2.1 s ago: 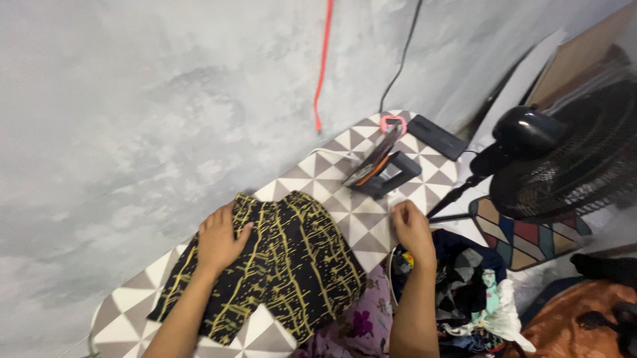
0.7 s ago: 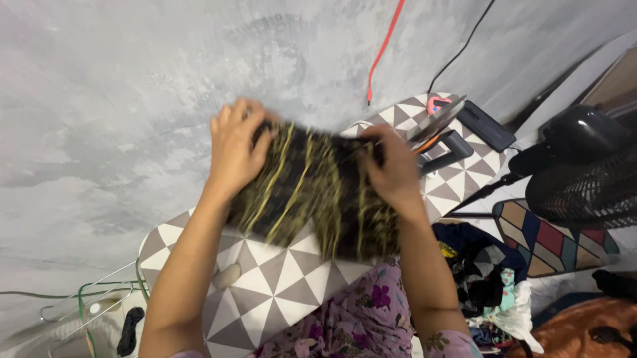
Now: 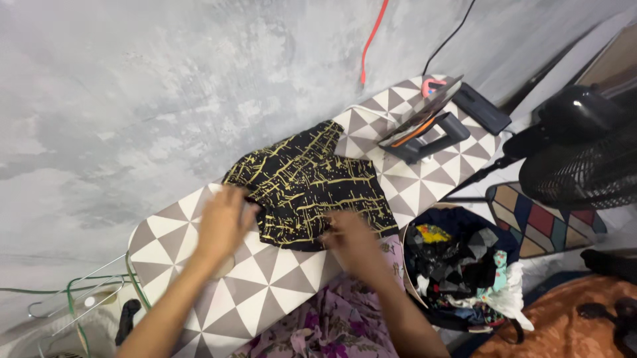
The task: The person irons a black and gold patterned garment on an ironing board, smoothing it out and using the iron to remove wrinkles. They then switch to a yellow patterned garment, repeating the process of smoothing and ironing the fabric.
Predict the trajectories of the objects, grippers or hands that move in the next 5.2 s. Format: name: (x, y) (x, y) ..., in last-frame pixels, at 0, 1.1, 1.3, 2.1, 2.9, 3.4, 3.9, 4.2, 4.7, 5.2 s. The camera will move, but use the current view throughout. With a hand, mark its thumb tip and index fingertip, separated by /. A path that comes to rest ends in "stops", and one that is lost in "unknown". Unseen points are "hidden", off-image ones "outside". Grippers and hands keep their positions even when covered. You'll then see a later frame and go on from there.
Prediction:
black and gold patterned shorts: (309, 191) (303, 196) (303, 197) (303, 198) (297, 130) (293, 192) (298, 191) (283, 192) (286, 191) (289, 194)
black and orange clothes iron: (426, 127) (426, 127) (426, 127) (426, 127) (426, 127) (426, 127) (417, 131) (342, 183) (333, 219) (368, 196)
left hand: (255, 209)/(244, 194) (259, 242)/(235, 207) (271, 256)/(245, 211) (263, 256)/(265, 250) (206, 157)/(205, 159) (252, 247)/(248, 231) (258, 230)/(241, 204) (254, 234)/(240, 207) (248, 237)/(237, 214) (252, 239)/(238, 215)
right hand: (324, 238)/(326, 215) (389, 221)/(404, 209) (390, 228)/(400, 214) (384, 254)/(382, 246) (405, 125)/(402, 121) (419, 199)/(425, 190) (437, 129)/(445, 126) (341, 192)/(358, 171) (318, 235)/(324, 210) (352, 204)/(369, 184)

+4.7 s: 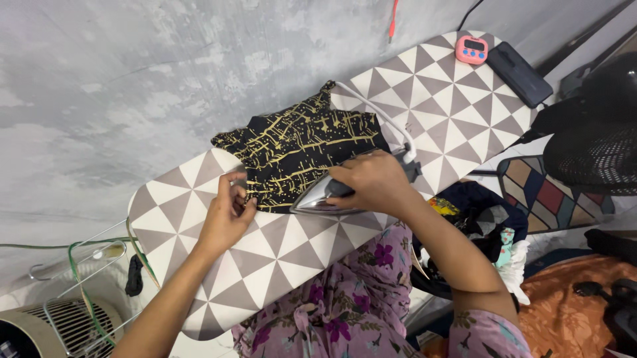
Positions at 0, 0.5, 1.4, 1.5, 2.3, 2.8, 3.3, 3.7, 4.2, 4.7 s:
black and gold patterned shorts: (297, 154) (300, 157) (299, 156) (300, 155) (292, 152) (294, 155) (297, 155) (285, 150) (298, 156) (275, 151)
black and orange clothes iron: (350, 189) (391, 166) (381, 186) (383, 185) (335, 187) (361, 191) (388, 187) (332, 168) (384, 145) (317, 164)
left hand: (255, 201)/(243, 175) (259, 203)/(245, 176) (257, 202)/(264, 189) (257, 202)/(265, 189) (261, 203)/(261, 175) (260, 207)/(259, 173) (262, 203)/(259, 175) (253, 192)/(248, 166) (255, 196)/(245, 159) (255, 197)/(231, 152)
right hand: (330, 204)/(338, 178) (370, 172)/(390, 152) (362, 202)/(376, 180) (365, 200)/(381, 178) (316, 196)/(329, 176) (342, 204)/(356, 180) (370, 199)/(378, 173) (315, 176)/(329, 154) (358, 133)/(380, 122) (293, 166)/(311, 145)

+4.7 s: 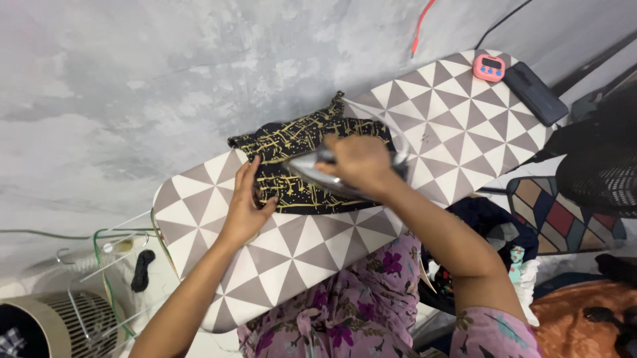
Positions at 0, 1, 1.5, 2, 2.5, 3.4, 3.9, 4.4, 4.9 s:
black and gold patterned shorts: (299, 154) (303, 167) (299, 165) (306, 162) (317, 162) (324, 160) (318, 212) (313, 204) (311, 209)
black and orange clothes iron: (340, 169) (352, 159) (352, 163) (364, 150) (399, 141) (451, 145) (449, 145) (432, 145) (338, 135)
left hand: (275, 199)/(257, 153) (278, 199)/(259, 154) (278, 198)/(259, 152) (278, 201)/(258, 153) (277, 201)/(258, 154) (346, 205)/(346, 197) (310, 314)/(314, 300) (258, 162)/(239, 149) (252, 158)/(233, 142)
right hand: (317, 170)/(334, 151) (328, 157)/(348, 139) (328, 162)/(348, 143) (335, 140)/(356, 122) (375, 126)/(399, 116) (457, 120)/(471, 123) (451, 122)/(470, 123) (419, 129)/(448, 126) (317, 138)/(332, 115)

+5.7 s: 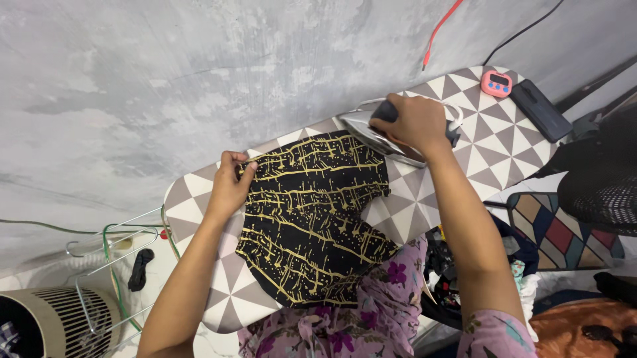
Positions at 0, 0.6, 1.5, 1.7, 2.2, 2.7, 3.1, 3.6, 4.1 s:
black and gold patterned shorts: (314, 211) (309, 216) (316, 207) (316, 207) (312, 211) (310, 209) (310, 207) (316, 203) (324, 200)
black and orange clothes iron: (396, 131) (314, 146) (402, 131) (399, 131) (322, 169) (359, 163) (397, 151) (448, 133) (432, 145)
left hand: (254, 162)/(242, 158) (247, 162)/(233, 154) (267, 188)/(259, 165) (268, 195)/(260, 166) (267, 202)/(254, 164) (263, 203)/(251, 165) (261, 200)/(250, 166) (371, 199)/(375, 192) (364, 257)/(369, 235)
right hand: (371, 123)/(392, 110) (293, 154)/(302, 131) (378, 118)/(400, 106) (373, 113)/(397, 106) (289, 175)/(303, 150) (334, 170)/(351, 151) (376, 151)/(394, 139) (445, 110)/(468, 118) (422, 132)/(446, 129)

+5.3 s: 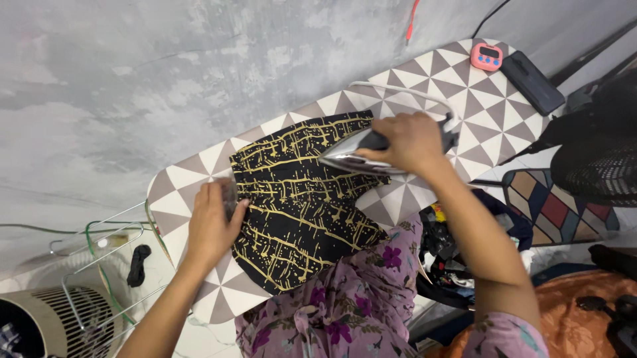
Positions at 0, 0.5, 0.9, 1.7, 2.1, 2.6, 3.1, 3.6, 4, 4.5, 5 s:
black and gold patterned shorts: (304, 197) (305, 206) (305, 201) (307, 195) (305, 195) (297, 188) (299, 193) (305, 154) (304, 150) (306, 152) (317, 113)
black and orange clothes iron: (380, 149) (315, 176) (372, 172) (463, 102) (474, 109) (480, 103) stops
left hand: (248, 202)/(230, 182) (249, 204)/(232, 175) (250, 202)/(236, 178) (252, 161)/(237, 151) (242, 149)/(231, 145) (234, 168)/(226, 149) (221, 227)/(230, 210) (232, 139)/(227, 130) (240, 145)/(226, 123) (245, 143)/(236, 136) (224, 124)/(225, 108)
right hand: (356, 155)/(379, 138) (289, 188)/(304, 163) (352, 183)/(365, 162) (511, 89)/(499, 97) (516, 108)/(516, 104) (377, 229)/(372, 231) (343, 265)/(323, 260) (366, 138)/(371, 129) (363, 126)/(372, 116) (353, 123)/(355, 107) (414, 117)/(412, 104)

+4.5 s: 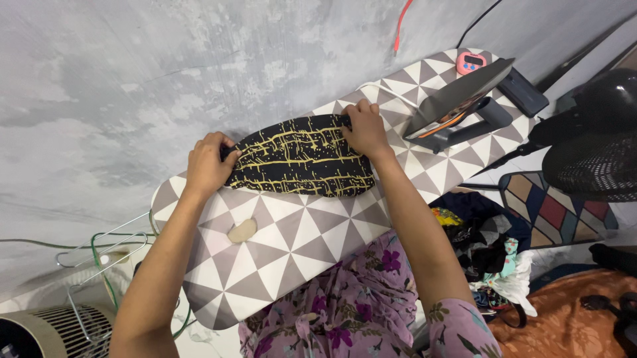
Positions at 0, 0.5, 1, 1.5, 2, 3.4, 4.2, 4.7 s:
black and gold patterned shorts: (299, 159) (307, 121) (326, 171) (322, 169) (324, 171) (317, 171) (315, 177) (318, 171)
black and orange clothes iron: (460, 109) (460, 109) (460, 109) (460, 109) (464, 107) (388, 151) (338, 143) (376, 134)
left hand: (238, 152)/(229, 146) (216, 134)/(216, 119) (277, 184)/(282, 168) (308, 191)/(305, 161) (261, 152)/(242, 138) (256, 151)/(232, 122) (255, 145)/(236, 121) (253, 142)/(259, 141)
right hand: (344, 129)/(345, 114) (401, 121)/(398, 109) (375, 201)/(379, 184) (349, 176)/(353, 152) (493, 120)/(495, 111) (363, 143)/(388, 132) (310, 145)/(332, 125) (347, 130)/(372, 114)

